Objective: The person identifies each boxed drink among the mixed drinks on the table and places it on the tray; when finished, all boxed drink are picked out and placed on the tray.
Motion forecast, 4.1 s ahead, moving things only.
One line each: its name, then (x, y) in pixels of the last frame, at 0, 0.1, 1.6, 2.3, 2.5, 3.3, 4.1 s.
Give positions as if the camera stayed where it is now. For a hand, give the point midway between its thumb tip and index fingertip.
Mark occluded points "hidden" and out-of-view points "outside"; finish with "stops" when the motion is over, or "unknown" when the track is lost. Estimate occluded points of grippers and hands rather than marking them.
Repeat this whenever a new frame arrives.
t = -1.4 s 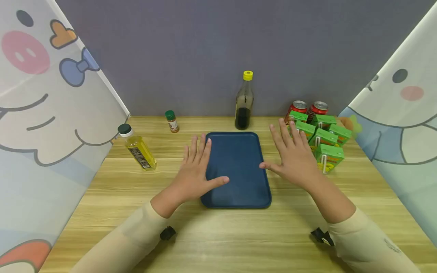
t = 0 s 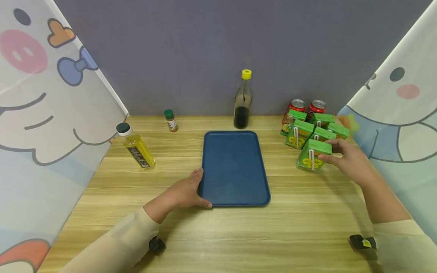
green juice box with white straw: (314, 155) (311, 153) (219, 133) stops
right hand: (326, 149) (323, 147) (222, 125) (242, 111) (263, 106) (331, 122) (330, 136)

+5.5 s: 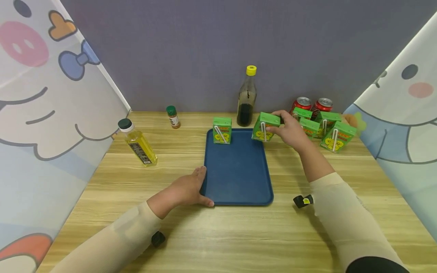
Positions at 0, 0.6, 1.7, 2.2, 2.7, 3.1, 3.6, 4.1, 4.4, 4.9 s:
green juice box with white straw: (266, 127) (253, 130) stops
green juice box with white straw: (309, 129) (309, 129) (309, 129) (309, 129) (306, 134) (298, 125) (267, 125) (228, 146) (223, 151) (222, 151)
right hand: (270, 121) (254, 124) (292, 102) (314, 119) (313, 126) (304, 120) (270, 119) (228, 139) (223, 145) (226, 141)

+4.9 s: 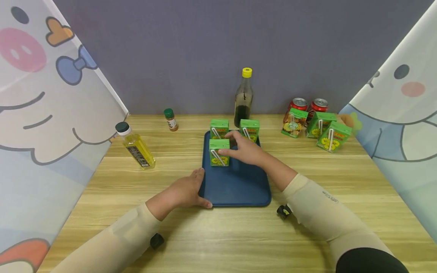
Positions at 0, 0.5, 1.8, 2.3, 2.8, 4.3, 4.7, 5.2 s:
green juice box with white straw: (335, 136) (335, 136) (334, 137) (322, 127) (278, 133) (252, 150) stops
right hand: (223, 143) (282, 101) (350, 128) (334, 119) (287, 125) (286, 111) (306, 110) (304, 119)

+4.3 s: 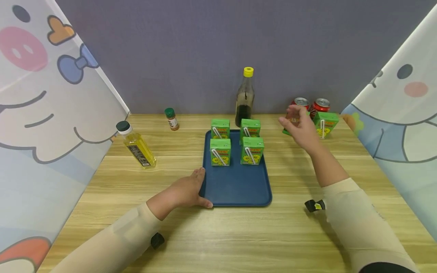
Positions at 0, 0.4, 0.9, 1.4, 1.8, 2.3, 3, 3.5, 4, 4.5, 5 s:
green drink box with orange fruit picture: (289, 128) (289, 128) (294, 123) (291, 114) (274, 107) (237, 148) (221, 179) stops
right hand: (287, 111) (307, 110) (306, 119) (302, 111) (285, 106) (244, 149) (227, 182) (227, 178) (269, 120) (335, 94) (339, 112)

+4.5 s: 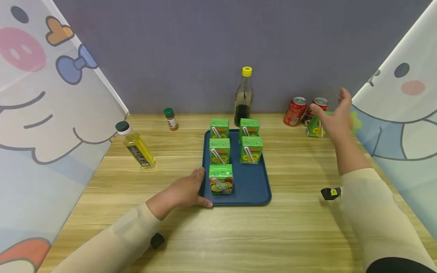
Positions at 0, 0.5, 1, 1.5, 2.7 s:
green juice box with white straw: (317, 127) (317, 127) (321, 126) (316, 117) (257, 172)
right hand: (334, 93) (338, 111) (328, 119) (322, 112) (259, 168)

